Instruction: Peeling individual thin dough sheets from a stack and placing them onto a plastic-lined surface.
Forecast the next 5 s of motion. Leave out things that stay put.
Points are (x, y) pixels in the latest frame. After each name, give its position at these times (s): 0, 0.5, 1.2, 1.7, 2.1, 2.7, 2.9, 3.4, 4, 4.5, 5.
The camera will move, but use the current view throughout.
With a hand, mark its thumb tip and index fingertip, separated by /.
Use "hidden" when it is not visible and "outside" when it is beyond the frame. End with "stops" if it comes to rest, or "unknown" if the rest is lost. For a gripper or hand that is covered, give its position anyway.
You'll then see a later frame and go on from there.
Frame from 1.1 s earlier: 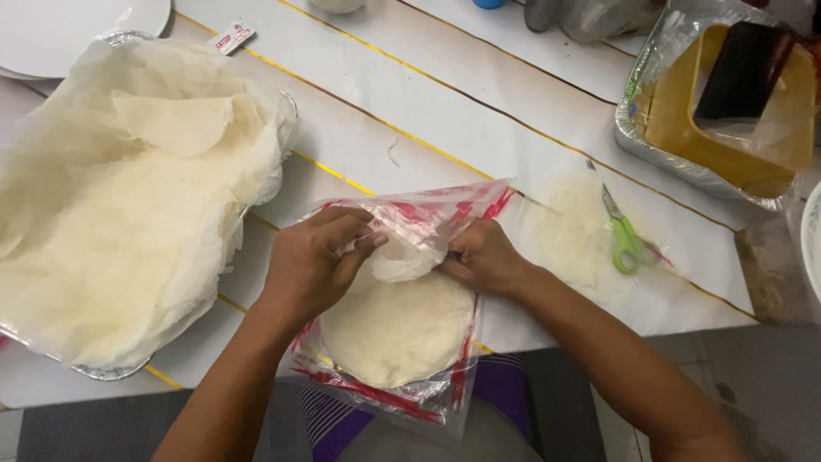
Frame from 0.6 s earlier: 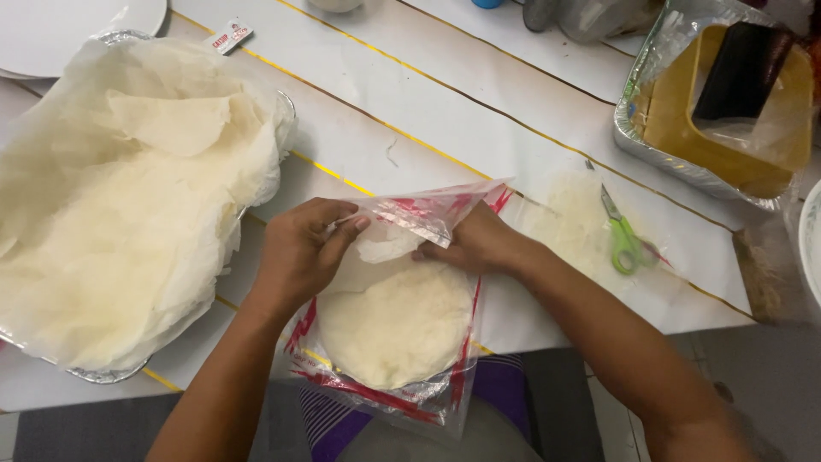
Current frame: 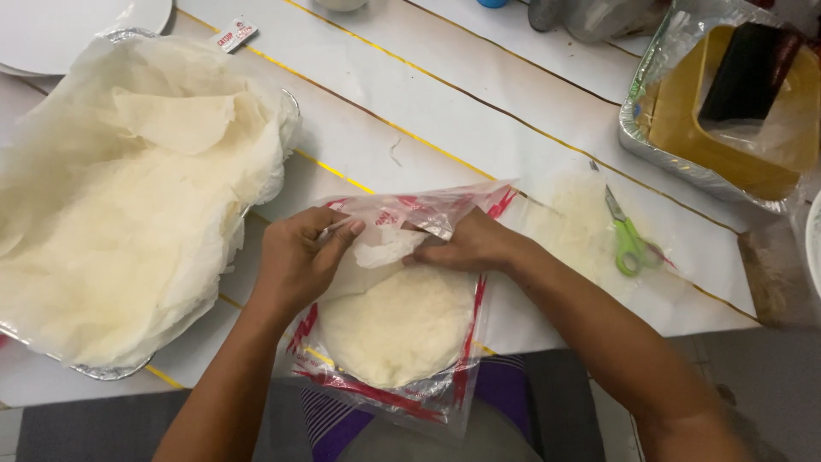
left hand: (357, 223)/(355, 225) (346, 219)/(346, 229) (340, 209)/(332, 221) (333, 201)/(327, 216) (331, 199)/(324, 217) (322, 195)/(315, 213) (317, 197)/(311, 216) (310, 195)/(303, 213) (301, 188)/(299, 204) (295, 180)/(294, 198) (275, 204)/(274, 224)
right hand: (408, 257)/(398, 231) (403, 243)/(392, 215) (402, 240)/(394, 214) (394, 236)/(392, 211) (388, 229)/(389, 208) (392, 244)/(392, 213) (388, 233)/(390, 208) (390, 227)/(387, 204) (373, 222)/(382, 202) (382, 210)/(390, 202) (373, 209)/(380, 214)

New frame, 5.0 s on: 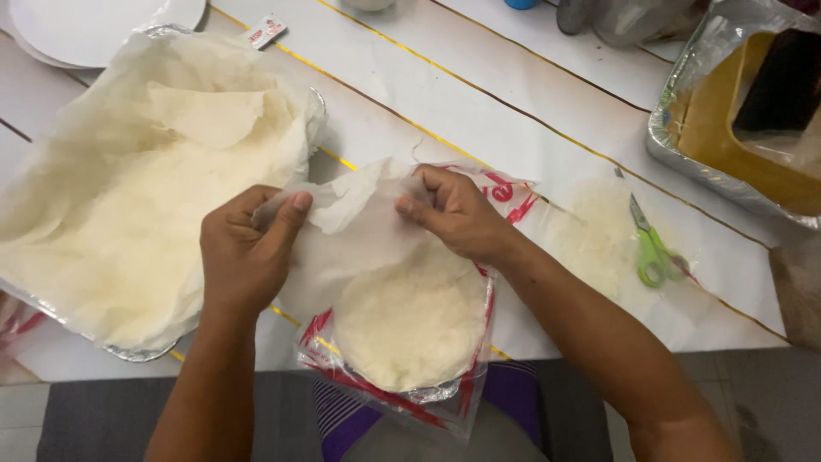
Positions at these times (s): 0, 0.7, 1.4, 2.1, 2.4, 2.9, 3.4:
left hand: (300, 196)/(298, 215) (309, 291)/(312, 296) (316, 328)/(283, 276) (326, 344)/(308, 291) (312, 342)/(299, 305) (276, 370)/(279, 344) (217, 411)/(228, 391)
right hand: (395, 205)/(401, 209) (358, 312)/(351, 240) (393, 246)/(398, 256) (403, 240)/(404, 256) (392, 267)/(393, 268) (392, 290)/(393, 293) (399, 298)/(387, 292)

